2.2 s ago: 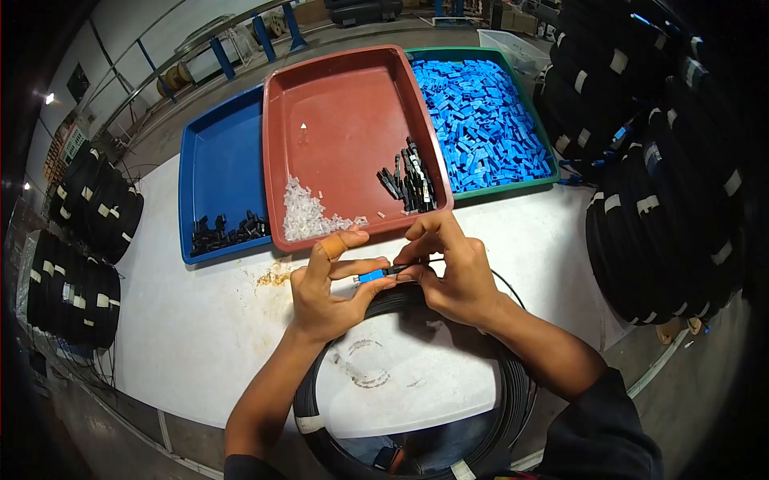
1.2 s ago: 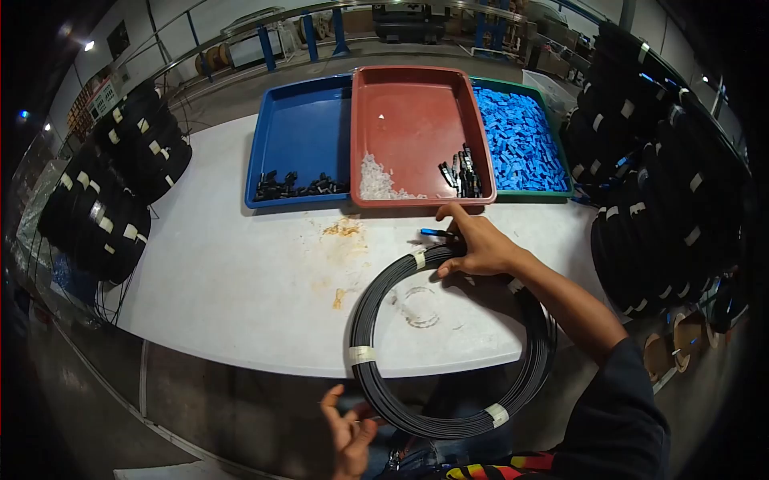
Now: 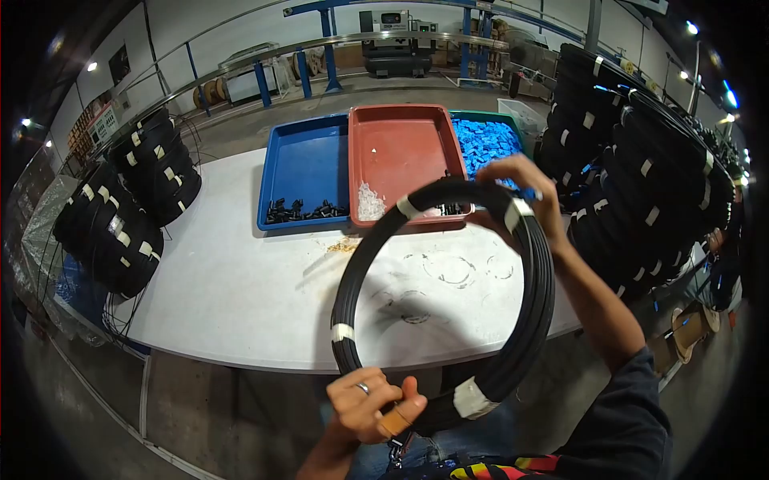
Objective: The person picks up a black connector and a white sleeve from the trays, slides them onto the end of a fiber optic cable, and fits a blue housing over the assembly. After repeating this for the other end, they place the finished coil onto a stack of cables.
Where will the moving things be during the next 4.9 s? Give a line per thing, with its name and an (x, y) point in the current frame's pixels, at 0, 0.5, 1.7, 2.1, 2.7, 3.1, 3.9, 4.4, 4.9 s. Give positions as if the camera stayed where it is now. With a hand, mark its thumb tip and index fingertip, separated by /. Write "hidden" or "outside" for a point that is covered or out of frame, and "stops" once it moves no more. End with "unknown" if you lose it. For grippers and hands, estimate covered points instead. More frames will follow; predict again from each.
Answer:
coil of black fiber optic cable: (442, 306) (453, 343) (436, 342) (435, 340) (437, 336) (424, 322) (406, 296) stops
blue connector housing: (529, 194) (543, 293) hidden hidden hidden hidden hidden hidden hidden
left hand: (414, 380)/(431, 391) (427, 389)/(456, 410) (407, 389)/(406, 390) (390, 408)/(366, 379) (368, 357)/(359, 311) (379, 324)/(374, 289) (306, 195)/(306, 187) (265, 191)/(267, 190) (281, 189)/(290, 183)
right hand: (469, 215)/(482, 176) (515, 308)/(518, 269) (398, 256)/(393, 252) (400, 239)/(393, 238) (380, 236)/(379, 235) (382, 238)/(385, 239) (381, 249)/(383, 250) stops

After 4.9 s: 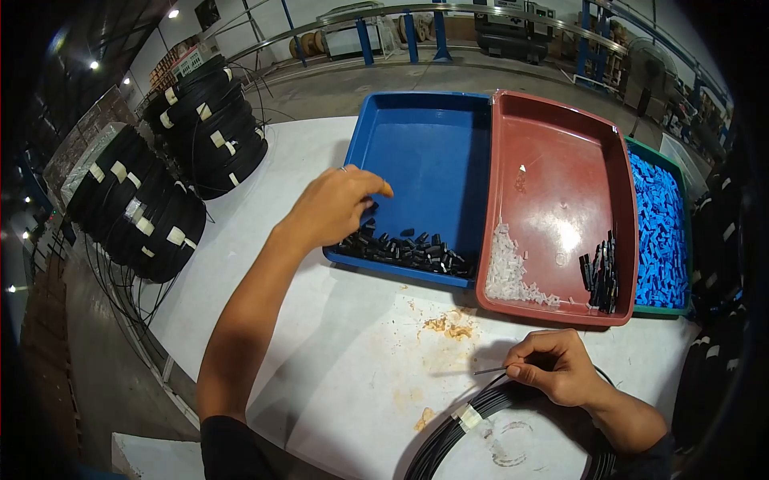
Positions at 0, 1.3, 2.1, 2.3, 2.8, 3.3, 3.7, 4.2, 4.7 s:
coil of black fiber optic cable: (508, 454) (521, 471) (540, 473) (544, 471) (544, 469) (543, 468) (544, 468) (525, 469) (511, 458)
small black connector boot: hidden (459, 253) (566, 347) (567, 356) (568, 361) (566, 363) (565, 362) (561, 347) (360, 219)
left hand: (368, 204)/(385, 197) (450, 258)/(452, 246) (557, 357)/(563, 334) (558, 365)/(565, 343) (561, 367)/(567, 351) (555, 369)/(566, 355) (553, 367)/(565, 353) (552, 353)/(558, 339) (361, 224)/(365, 214)
right hand: (508, 370)/(507, 370) (526, 361)/(526, 355) (601, 367)/(601, 363) (601, 369)/(601, 365) (601, 370)/(601, 365) (601, 373)/(601, 369) (599, 376)/(599, 373) (591, 367)/(592, 364) (582, 364)/(585, 361)

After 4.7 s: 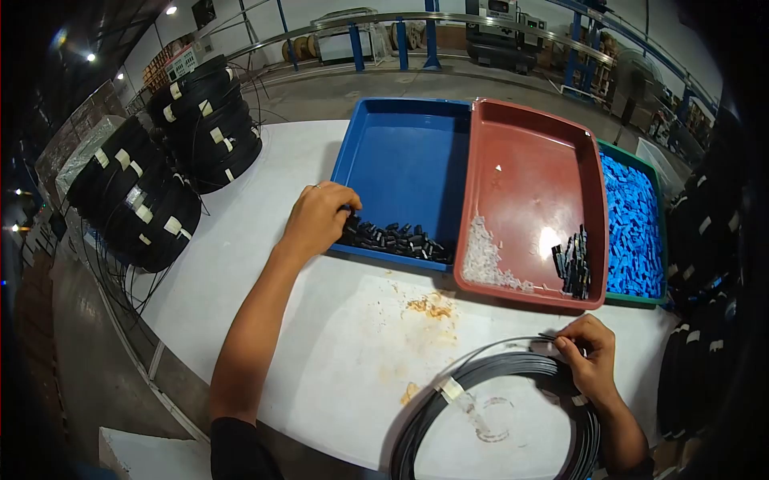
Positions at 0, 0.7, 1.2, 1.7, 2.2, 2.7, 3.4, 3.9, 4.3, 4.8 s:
coil of black fiber optic cable: (495, 434) (493, 430) (497, 433) (520, 447) (531, 444) stops
small black connector boot: hidden hidden (411, 215) (556, 298) (544, 324) (547, 328) (556, 340) (561, 345) hidden hidden
left hand: (351, 214)/(355, 205) (382, 231)/(391, 219) (405, 224)/(402, 211) (558, 308)/(553, 290) (541, 333)/(542, 318) (544, 338)/(545, 324) (550, 347)/(556, 337) (552, 346)/(556, 341) (553, 351)/(557, 347) (550, 360)/(554, 350)
right hand: (557, 342)/(560, 339) (554, 345)/(557, 343) (549, 345)/(552, 341) (579, 330)/(577, 328) (581, 336)/(582, 333) (580, 338)/(578, 334) (574, 344)/(577, 341) (567, 348)/(573, 337) (562, 357)/(568, 343) (565, 358)/(566, 348)

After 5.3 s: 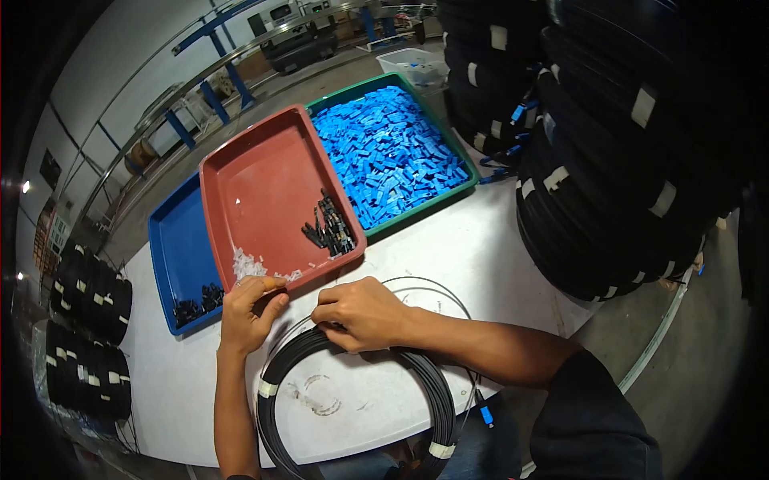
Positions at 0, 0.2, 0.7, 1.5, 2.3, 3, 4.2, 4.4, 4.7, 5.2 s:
coil of black fiber optic cable: (357, 410) (357, 406) (339, 389) (341, 415) (330, 408) stops
black connector body: hidden hidden hidden (274, 309) (293, 321) (298, 322) (302, 323) stops
left hand: (287, 297)/(283, 283) (307, 269)/(312, 258) (326, 235)/(333, 224) (294, 309)/(286, 283) (303, 326)/(291, 320) (303, 329)/(294, 322) (309, 333)/(299, 321) stops
right hand: (329, 328)/(330, 323) (331, 329)/(324, 319) (327, 323)/(323, 317) (324, 327)/(312, 323) (322, 315)/(308, 310) (316, 322)/(313, 315) (320, 324)/(326, 319) (320, 325)/(327, 321) (322, 326)/(329, 321) (320, 330)/(322, 322)

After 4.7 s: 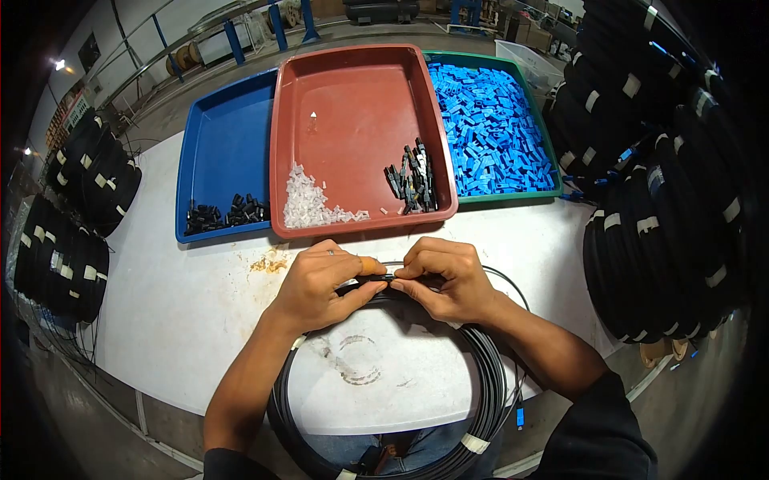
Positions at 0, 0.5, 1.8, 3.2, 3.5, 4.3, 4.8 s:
right hand: (398, 282)/(410, 280) (396, 287)/(403, 279) (401, 282)/(398, 269) stops

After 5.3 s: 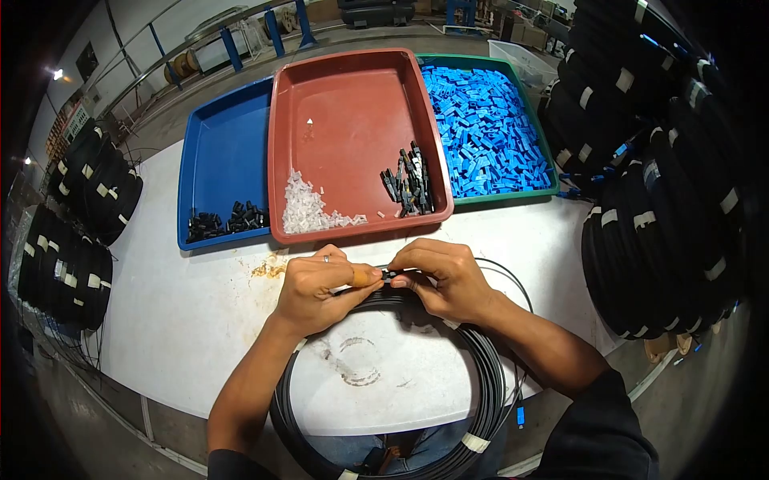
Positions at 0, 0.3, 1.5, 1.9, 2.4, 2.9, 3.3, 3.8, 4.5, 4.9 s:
coil of black fiber optic cable: (388, 385) (388, 385) (389, 383) (389, 382) (390, 382) (382, 384) (373, 372) (369, 364) (369, 362) hidden
left hand: (380, 287)/(377, 279) (380, 290)/(378, 280) (374, 280)/(371, 264) (371, 279)/(367, 261) (375, 286)/(373, 263) (308, 220)/(309, 209) (308, 213)/(306, 211) (313, 203)/(320, 201) (327, 217)/(336, 210) (352, 204)/(358, 197)
right hand: (395, 281)/(395, 272) (397, 282)/(397, 269) (404, 274)/(395, 266) (413, 278)/(386, 265) (408, 283)/(384, 272) stops

